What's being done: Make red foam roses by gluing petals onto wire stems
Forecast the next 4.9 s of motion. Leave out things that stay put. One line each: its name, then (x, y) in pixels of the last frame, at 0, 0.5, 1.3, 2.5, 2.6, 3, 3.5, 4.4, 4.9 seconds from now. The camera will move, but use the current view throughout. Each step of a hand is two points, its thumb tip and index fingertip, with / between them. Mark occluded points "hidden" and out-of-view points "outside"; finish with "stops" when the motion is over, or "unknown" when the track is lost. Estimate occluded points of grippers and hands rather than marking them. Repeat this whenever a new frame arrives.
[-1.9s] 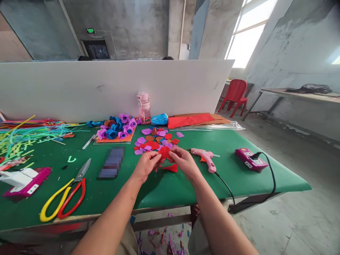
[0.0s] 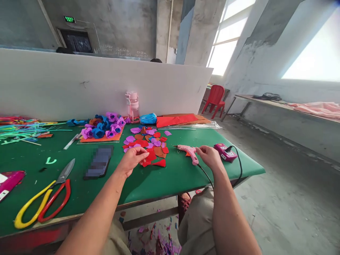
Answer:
pink hot glue gun: (189, 152) (191, 152) (172, 160) (158, 167) stops
red foam petal: (150, 155) (149, 175) (145, 178) stops
left hand: (151, 154)/(147, 155) (150, 171)/(149, 173) (145, 173)/(145, 174) stops
right hand: (196, 148)/(197, 154) (191, 155)/(198, 162) (180, 165)/(180, 166) (166, 173)/(167, 173) stops

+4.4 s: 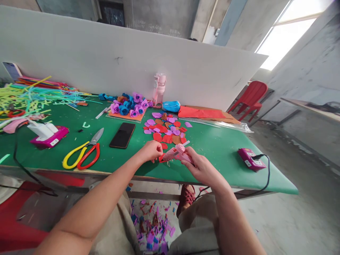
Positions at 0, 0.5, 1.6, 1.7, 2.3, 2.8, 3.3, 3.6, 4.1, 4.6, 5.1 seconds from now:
pink hot glue gun: (176, 152) (178, 152) (183, 152) (183, 152) (179, 152) (183, 152) (187, 150) (199, 145) (204, 147) (215, 158) (215, 158)
red foam petal: (161, 158) (162, 158) (163, 158) (164, 158) (162, 158) (163, 158) (163, 158) (163, 157) (167, 151) (174, 143) (187, 142)
left hand: (161, 155)/(161, 157) (161, 155)/(161, 157) (161, 155)/(161, 156) (161, 155)/(161, 156) (161, 155)/(162, 156) (162, 155)/(162, 156) (162, 155)/(162, 156) (163, 153)/(162, 154) (168, 147)/(166, 147) (172, 141)/(172, 143) (169, 145)/(170, 148)
right hand: (185, 160)/(183, 159) (186, 160)/(184, 158) (190, 159)/(190, 158) (190, 160)/(190, 159) (187, 160)/(185, 157) (191, 159)/(190, 158) (193, 158)/(194, 157) (204, 151)/(202, 150) (205, 148)/(209, 155) (182, 140)/(178, 143) (190, 141)/(187, 142)

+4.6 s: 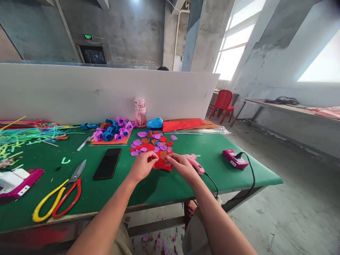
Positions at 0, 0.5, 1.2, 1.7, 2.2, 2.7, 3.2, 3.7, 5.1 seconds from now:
red foam rose on wire stem: (167, 168) (167, 168) (169, 158) (170, 162) (164, 147) (165, 147) (169, 147) (172, 150) (176, 150)
red foam petal: (160, 161) (172, 158) (178, 150) (184, 147) (176, 149) (175, 149) (178, 150) (180, 155) (180, 151)
left hand: (158, 160)/(158, 162) (157, 164)/(158, 166) (164, 160)/(163, 160) (164, 158)/(162, 155) (168, 160)/(164, 162) (168, 159)/(162, 159) (172, 162)/(166, 162) (172, 163)/(168, 163) (174, 161)/(170, 161)
right hand: (167, 157)/(165, 161) (174, 156)/(173, 157) (183, 148)/(179, 149) (188, 146)/(184, 148) (181, 148)/(176, 149) (179, 149)/(174, 152) (182, 150)/(179, 155) (181, 151)/(182, 156) (182, 149)/(179, 153)

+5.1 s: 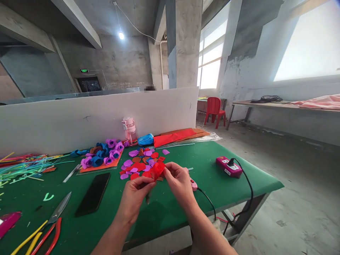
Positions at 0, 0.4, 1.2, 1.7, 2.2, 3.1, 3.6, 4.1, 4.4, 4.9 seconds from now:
red foam rose on wire stem: (158, 169) (158, 171) (158, 171) (158, 169) (153, 167) (149, 167) (150, 166) (143, 173) (145, 172) (147, 171)
left hand: (157, 183)/(155, 182) (157, 182)/(155, 183) (157, 183)/(155, 183) (156, 181)/(154, 183) (153, 178)/(154, 180) (142, 174)/(146, 169) (144, 177)/(148, 173) (139, 172)/(142, 165) (139, 173)/(138, 166) (146, 175)/(146, 176)
right hand: (163, 168)/(161, 172) (162, 170)/(160, 174) (162, 168)/(161, 173) (164, 167)/(156, 166) (151, 176)/(149, 171) (148, 177)/(148, 171) (150, 177)/(151, 170) (147, 183)/(146, 175) (148, 181)/(148, 171) (149, 182)/(151, 177)

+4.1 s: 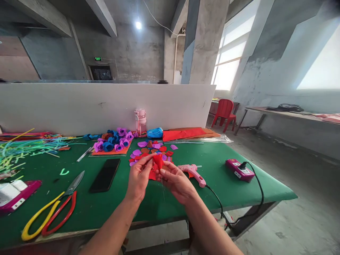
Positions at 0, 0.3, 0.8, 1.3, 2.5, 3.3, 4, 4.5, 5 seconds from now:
red foam rose on wire stem: (158, 161) (160, 160) (162, 159) (164, 154) (167, 154) (168, 155) (166, 154) stops
left hand: (154, 159)/(156, 154) (154, 160)/(153, 154) (161, 163)/(160, 164) (158, 161)/(158, 165) (170, 170)/(169, 171) (172, 171)/(170, 172) (172, 170)/(170, 173) stops
right hand: (162, 171)/(160, 163) (163, 169)/(162, 160) (164, 169)/(165, 166) (166, 165)/(168, 163) (169, 163)/(169, 159) (172, 161)/(171, 158) (171, 162)/(169, 161) (168, 166)/(166, 159) (174, 158)/(171, 159)

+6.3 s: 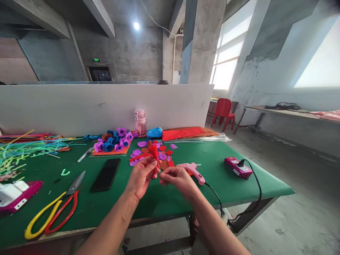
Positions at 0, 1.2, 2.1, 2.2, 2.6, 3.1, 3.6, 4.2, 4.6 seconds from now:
pink hot glue gun: (193, 170) (189, 169) (181, 154) (179, 153) (172, 155) stops
red foam rose on wire stem: (154, 151) (155, 155) (150, 154) (149, 153) stops
left hand: (158, 162)/(158, 158) (160, 163)/(159, 163) (154, 161)/(153, 161) stops
right hand: (161, 174)/(160, 179) (191, 170)/(196, 175) (181, 158)/(177, 158) (180, 158)/(176, 159) (174, 166)/(173, 163) (173, 167)/(173, 165) (174, 166)/(172, 159) stops

